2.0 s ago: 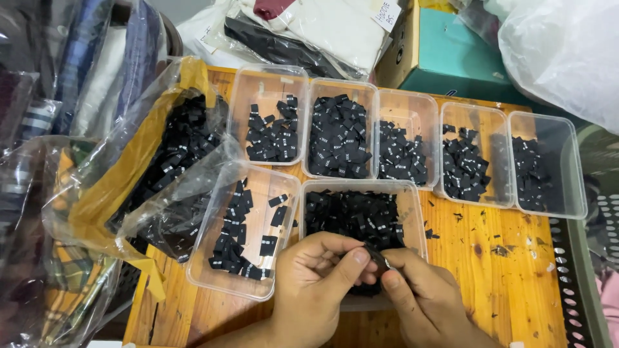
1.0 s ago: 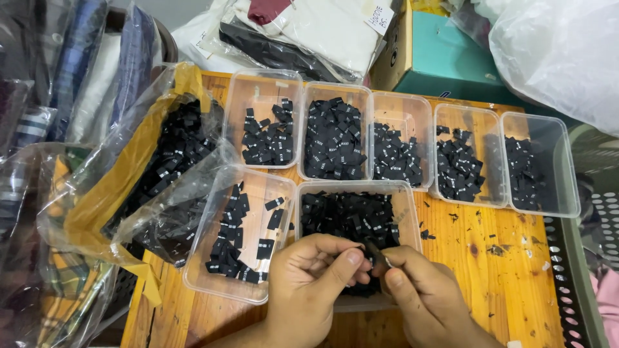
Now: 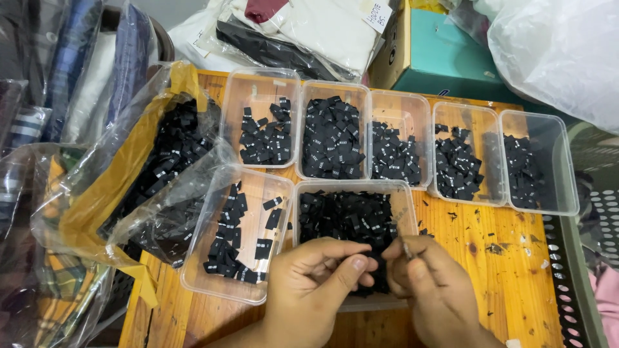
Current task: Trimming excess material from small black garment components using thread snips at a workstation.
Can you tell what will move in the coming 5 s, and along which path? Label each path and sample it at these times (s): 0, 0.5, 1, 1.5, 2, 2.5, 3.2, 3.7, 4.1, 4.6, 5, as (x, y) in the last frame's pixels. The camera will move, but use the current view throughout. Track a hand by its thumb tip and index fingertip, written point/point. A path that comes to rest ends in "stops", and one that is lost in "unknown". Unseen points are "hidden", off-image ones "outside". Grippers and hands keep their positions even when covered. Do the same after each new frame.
black thread snips: (407, 251) (419, 252) (430, 236) (599, 209) (535, 229) (330, 239) (423, 227) (405, 254) (397, 259) (388, 272) (385, 274)
small black size label: (368, 254) (380, 268) (389, 256) hidden hidden hidden hidden hidden hidden hidden hidden
small black size label: hidden hidden hidden hidden hidden hidden (358, 242) (345, 247) (347, 238) (349, 249) (350, 254)
left hand: (365, 260)/(368, 249) (379, 282)/(376, 229) (372, 278)/(374, 235) (357, 259)/(367, 253) (308, 231)/(298, 205) (248, 220)/(235, 201) (354, 255)/(352, 235) (346, 255)/(338, 249) (347, 245)/(350, 233) (348, 254)/(349, 250) (349, 257)/(350, 254)
right hand: (415, 264)/(387, 255) (396, 261)/(397, 269) (409, 248)/(412, 268) (567, 203)/(566, 205) (489, 219)/(515, 235) (354, 252)/(329, 230) (363, 258)/(402, 252) (384, 266)/(393, 270) (408, 274)/(378, 245) (388, 285)/(383, 256) (386, 287)/(380, 261)

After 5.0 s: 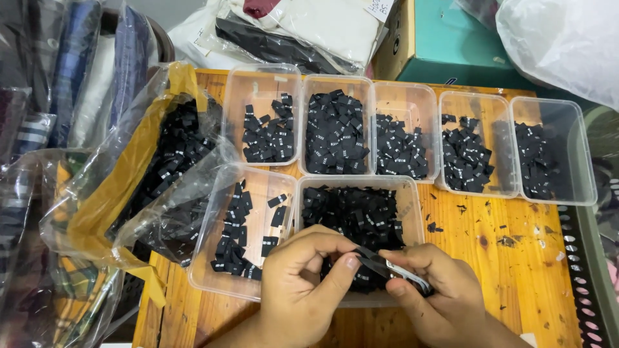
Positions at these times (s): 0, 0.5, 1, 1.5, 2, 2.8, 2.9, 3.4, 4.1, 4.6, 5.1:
black thread snips: (393, 270) (392, 271) (391, 270) (392, 270) (393, 272) (393, 272) (393, 272) (417, 252) (393, 271) (393, 272) (414, 261)
left hand: (354, 254)/(355, 251) (354, 257)/(355, 254) (354, 256)/(356, 255) (355, 256)/(356, 255) (356, 256)/(358, 256) (357, 257)/(359, 257) (358, 257)/(359, 257) (354, 251)/(359, 236) (358, 260)/(360, 257) (360, 260)/(361, 260) (356, 255)/(362, 235)
right hand: (394, 284)/(387, 257) (391, 287)/(386, 258) (389, 287)/(385, 258) (389, 288)/(387, 257) (389, 287)/(388, 256) (392, 287)/(386, 257) (390, 285)/(384, 258) (425, 271)/(419, 244) (391, 288)/(387, 258) (389, 287)/(388, 259) (412, 272)/(410, 246)

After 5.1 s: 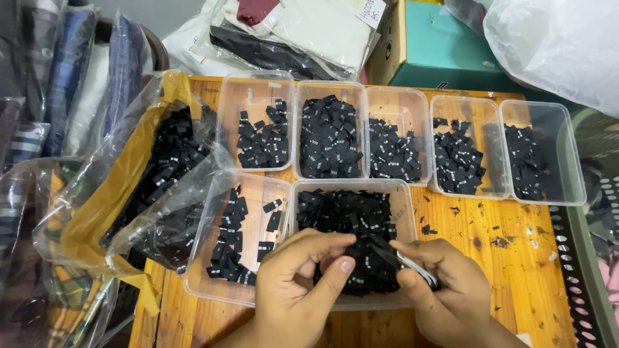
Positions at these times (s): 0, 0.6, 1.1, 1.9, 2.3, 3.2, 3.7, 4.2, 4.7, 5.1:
black thread snips: (406, 263) (413, 246) (415, 264) (409, 263) (393, 266) (370, 274) stops
small black size label: (350, 251) (344, 258) (350, 263) (359, 272) (335, 254) (344, 256) (344, 258) stops
left hand: (348, 259)/(354, 238) (336, 257)/(359, 238) (352, 269)/(376, 246) (359, 273)/(356, 268) (342, 258)/(333, 242) (344, 266)/(335, 254) stops
right hand: (405, 274)/(402, 248) (427, 265)/(416, 244) (395, 271)/(391, 255) (400, 278)/(388, 260) (414, 276)/(372, 271) (373, 289)/(359, 284) stops

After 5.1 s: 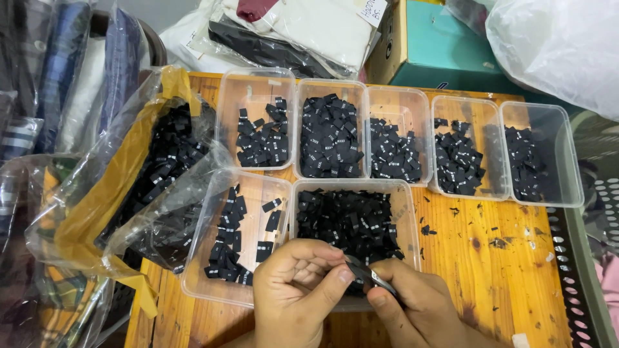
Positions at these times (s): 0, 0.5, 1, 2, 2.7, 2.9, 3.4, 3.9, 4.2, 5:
black thread snips: (371, 277) (373, 277) (387, 261) (419, 255) (598, 202) (564, 207) (523, 215) (338, 222) (344, 214) (414, 222)
small black size label: (345, 263) (346, 263) (354, 263) (386, 270) hidden hidden hidden hidden hidden hidden
left hand: (349, 269)/(339, 257) (348, 268)/(337, 258) (352, 268)/(342, 253) (345, 262)/(350, 248) (312, 272)/(321, 251) (314, 251)/(319, 249) (318, 244)/(339, 242) (291, 247)/(310, 256) (290, 261)/(305, 264) (342, 253)/(342, 227)
right hand: (375, 291)/(364, 290) (374, 290)/(361, 286) (395, 277)/(380, 287) (395, 269)/(400, 271) (571, 197)/(569, 199) (535, 194)/(538, 196) (498, 203)/(502, 203) (345, 251)/(360, 233) (343, 244)/(356, 234) (365, 245)/(413, 246)

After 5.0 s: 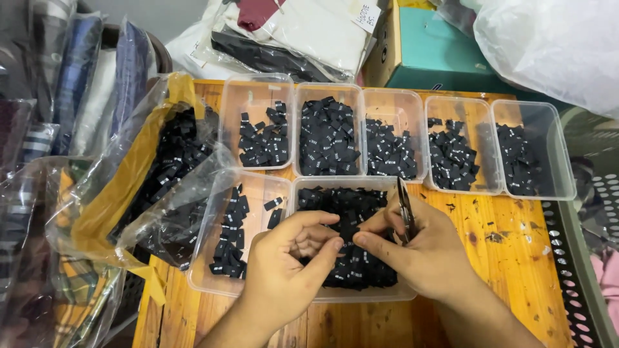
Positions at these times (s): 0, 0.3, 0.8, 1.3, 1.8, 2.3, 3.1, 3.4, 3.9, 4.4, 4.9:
black thread snips: (405, 213) (403, 214) (410, 219) (425, 211) (397, 237) (414, 213) (414, 221) (429, 212) (422, 223) (419, 229) (426, 228)
small black size label: (346, 233) (345, 230) (339, 231) (312, 234) (342, 243) (352, 248) (350, 248) (352, 234) (349, 234) (349, 250) (351, 247)
left hand: (337, 242)/(337, 218) (337, 241)/(338, 221) (335, 244)/(332, 219) (307, 235)/(317, 219) (335, 245)/(337, 234) (344, 265)/(347, 260) (340, 254)/(336, 249) (335, 246)/(331, 238) (339, 256)/(342, 245) (353, 262)/(343, 252) (345, 255)/(336, 238)
right hand: (360, 236)/(405, 235) (358, 237)/(400, 237) (357, 238)/(405, 240) (373, 227)/(413, 235) (347, 258)/(391, 255) (371, 252)/(401, 240) (358, 249)/(401, 245) (373, 237)/(410, 235) (365, 241)/(406, 244) (359, 250)/(401, 251) (366, 238)/(405, 247)

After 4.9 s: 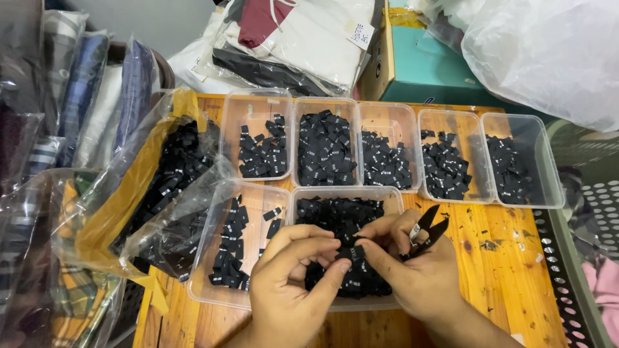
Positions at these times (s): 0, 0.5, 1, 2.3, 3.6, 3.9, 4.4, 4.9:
black thread snips: (423, 234) (410, 228) (407, 235) (414, 246) (413, 226) (417, 234) (411, 240) (353, 250)
small black size label: (351, 253) (344, 252) (339, 254) (341, 255) (348, 261) (343, 260) (345, 258) (321, 246)
small black folded label: hidden hidden hidden (309, 271) (313, 270) (305, 276) (298, 274) (288, 267)
left hand: (345, 261)/(337, 244) (345, 263)/(339, 251) (341, 257)/(339, 244) (344, 264)/(332, 271) (335, 268)/(342, 266) (347, 269)/(340, 261) (337, 262)/(335, 257) (317, 251)/(320, 243)
right hand: (365, 245)/(403, 253) (356, 254)/(390, 252) (354, 263)/(392, 261) (356, 255)/(385, 273) (358, 254)/(394, 252) (356, 260)/(396, 260) (361, 254)/(390, 263) (362, 267)/(346, 260)

